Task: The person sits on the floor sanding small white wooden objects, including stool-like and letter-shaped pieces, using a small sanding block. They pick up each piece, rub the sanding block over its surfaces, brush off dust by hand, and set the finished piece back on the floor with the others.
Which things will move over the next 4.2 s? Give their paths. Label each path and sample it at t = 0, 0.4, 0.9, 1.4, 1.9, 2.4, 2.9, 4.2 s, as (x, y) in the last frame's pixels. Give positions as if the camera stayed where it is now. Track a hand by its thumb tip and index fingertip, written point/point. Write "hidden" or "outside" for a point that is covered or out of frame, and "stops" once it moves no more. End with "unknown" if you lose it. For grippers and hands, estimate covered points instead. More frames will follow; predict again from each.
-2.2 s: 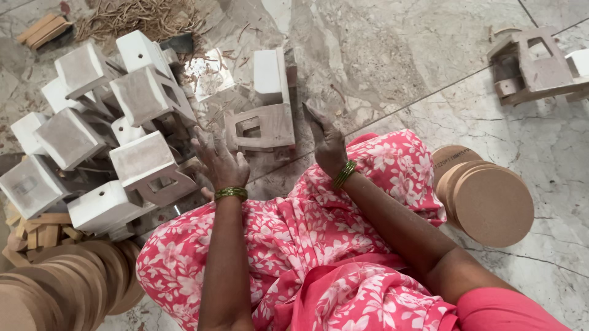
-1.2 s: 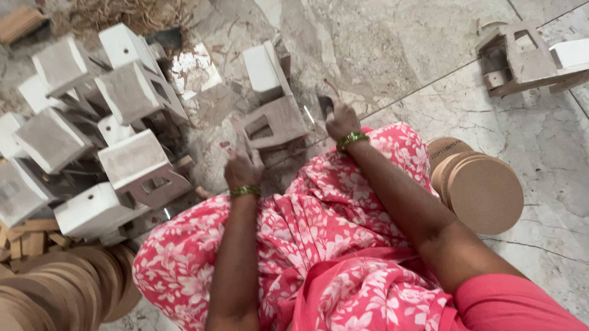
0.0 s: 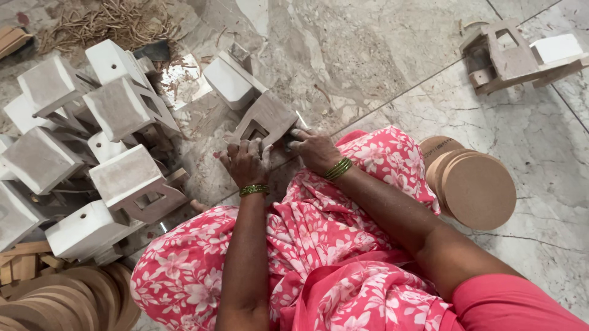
left hand: (271, 146)/(258, 140) (273, 146)/(259, 139) (272, 150)/(233, 126) stops
right hand: (297, 146)/(288, 142) (296, 148)/(290, 137) (297, 145)/(305, 140) (302, 140)/(297, 138) (309, 138)/(305, 138) (303, 138)/(304, 141) (299, 139)/(298, 140) (294, 143)/(295, 143)

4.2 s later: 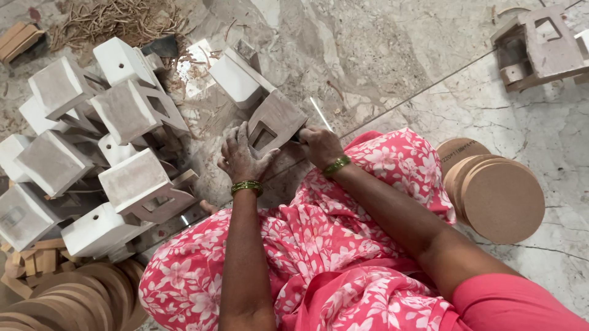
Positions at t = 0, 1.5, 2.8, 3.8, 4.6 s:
white wooden toy tractor: (260, 99) (253, 99) (254, 104) (272, 104) (265, 93)
small dark sanding block: (297, 138) (303, 128) (262, 126) (279, 125) (332, 86)
left hand: (280, 152)/(245, 122) (276, 149)/(239, 120) (272, 163)/(244, 127) (304, 168)/(250, 132) (291, 141)/(274, 126)
right hand: (305, 141)/(306, 141) (309, 135)/(309, 132) (267, 114)/(278, 121) (281, 117)/(290, 125) (326, 89)/(331, 90)

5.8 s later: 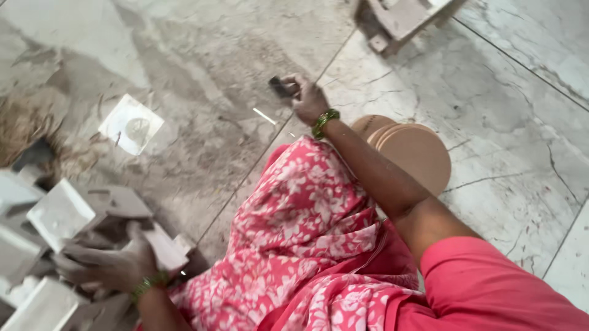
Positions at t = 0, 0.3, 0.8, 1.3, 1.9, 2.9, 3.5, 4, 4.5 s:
white wooden toy tractor: (115, 230) (102, 234) (117, 222) (121, 214) (132, 209) (126, 217) stops
white wooden toy tractor: (405, 17) (400, 22) (389, 13) (346, 43) (263, 139) (218, 188) (184, 179) stops
small dark sanding block: (280, 88) (351, 54) (385, 55) (318, 93) (213, 151) (225, 171) (235, 158) (242, 158) (231, 170)
left hand: (134, 225)/(58, 242) (145, 246)/(113, 230) (168, 237)/(136, 220) (172, 226)/(143, 207) (182, 214)/(160, 200) (207, 205)/(188, 196) (197, 187)/(174, 200) (248, 187)/(251, 192) (254, 188)/(258, 190)
right hand: (291, 97)/(283, 82) (361, 65)/(365, 49) (393, 51)/(394, 43) (309, 91)/(312, 86) (214, 159)/(210, 146) (225, 183)/(207, 166) (235, 167)/(226, 145) (228, 172)/(227, 165) (224, 182)/(221, 170)

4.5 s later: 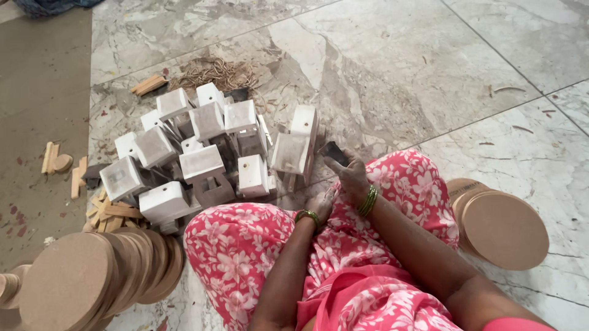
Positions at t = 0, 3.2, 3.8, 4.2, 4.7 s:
small dark sanding block: (334, 154) (327, 163) (290, 182) (294, 164) (285, 181)
right hand: (325, 158)/(327, 151) (325, 165)/(322, 161) (296, 183)/(290, 179) (293, 168)/(295, 167) (289, 178)/(286, 175)

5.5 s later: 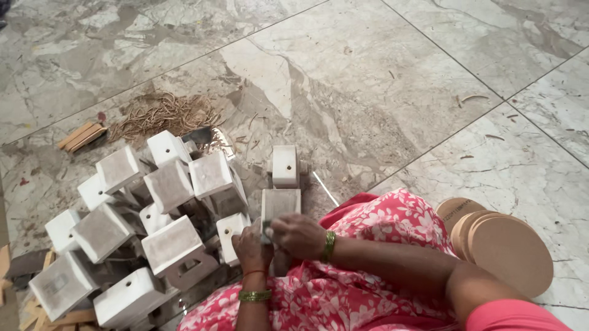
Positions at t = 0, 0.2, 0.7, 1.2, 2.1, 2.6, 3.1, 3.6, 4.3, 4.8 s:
small dark sanding block: (268, 231) (268, 195) (281, 191) (295, 190) (271, 236) (263, 222) (357, 148) (310, 219) (286, 216) (278, 199)
left hand: (265, 235)/(262, 218) (264, 231)/(259, 218) (265, 232)/(264, 216) (266, 234)/(263, 220) (274, 232)/(271, 221) (272, 229)/(269, 226) (247, 237)/(231, 214) (273, 236)/(259, 211) (275, 231)/(270, 215) (279, 230)/(270, 217)
right hand: (273, 231)/(269, 226) (272, 211)/(267, 208) (280, 202)/(279, 200) (302, 201)/(296, 200) (283, 244)/(275, 236) (275, 228)/(265, 221) (357, 149)/(353, 150) (319, 210)/(317, 212) (292, 223)/(285, 221) (282, 211)/(276, 208)

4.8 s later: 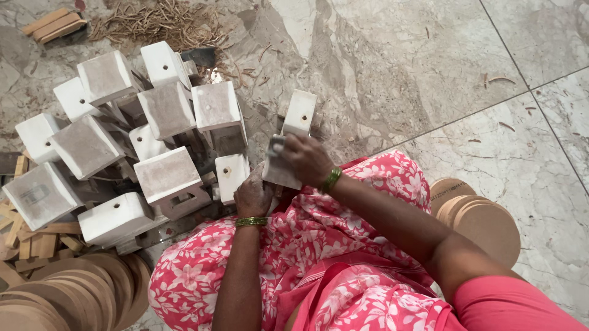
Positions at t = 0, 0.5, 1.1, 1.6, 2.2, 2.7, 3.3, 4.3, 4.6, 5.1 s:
small dark sanding block: (277, 147) (270, 137) (286, 130) (293, 151) (286, 144) (283, 138) (291, 155) (275, 157) (266, 155) (262, 162)
left hand: (272, 177)/(264, 163) (269, 178)/(263, 164) (270, 177)/(263, 163) (298, 184)/(252, 149) (291, 188)/(255, 157) (291, 187)/(256, 155) (295, 184)/(257, 154) (294, 182)/(256, 152) (295, 184)/(256, 151) (292, 179)/(260, 150)
right hand: (279, 159)/(274, 156) (275, 148)/(271, 143) (289, 139)/(285, 136) (300, 158)/(294, 153) (294, 152)/(289, 146) (290, 146)/(286, 140) (296, 164)/(290, 159) (277, 166)/(276, 160) (273, 169)/(271, 160) (271, 170)/(267, 164)

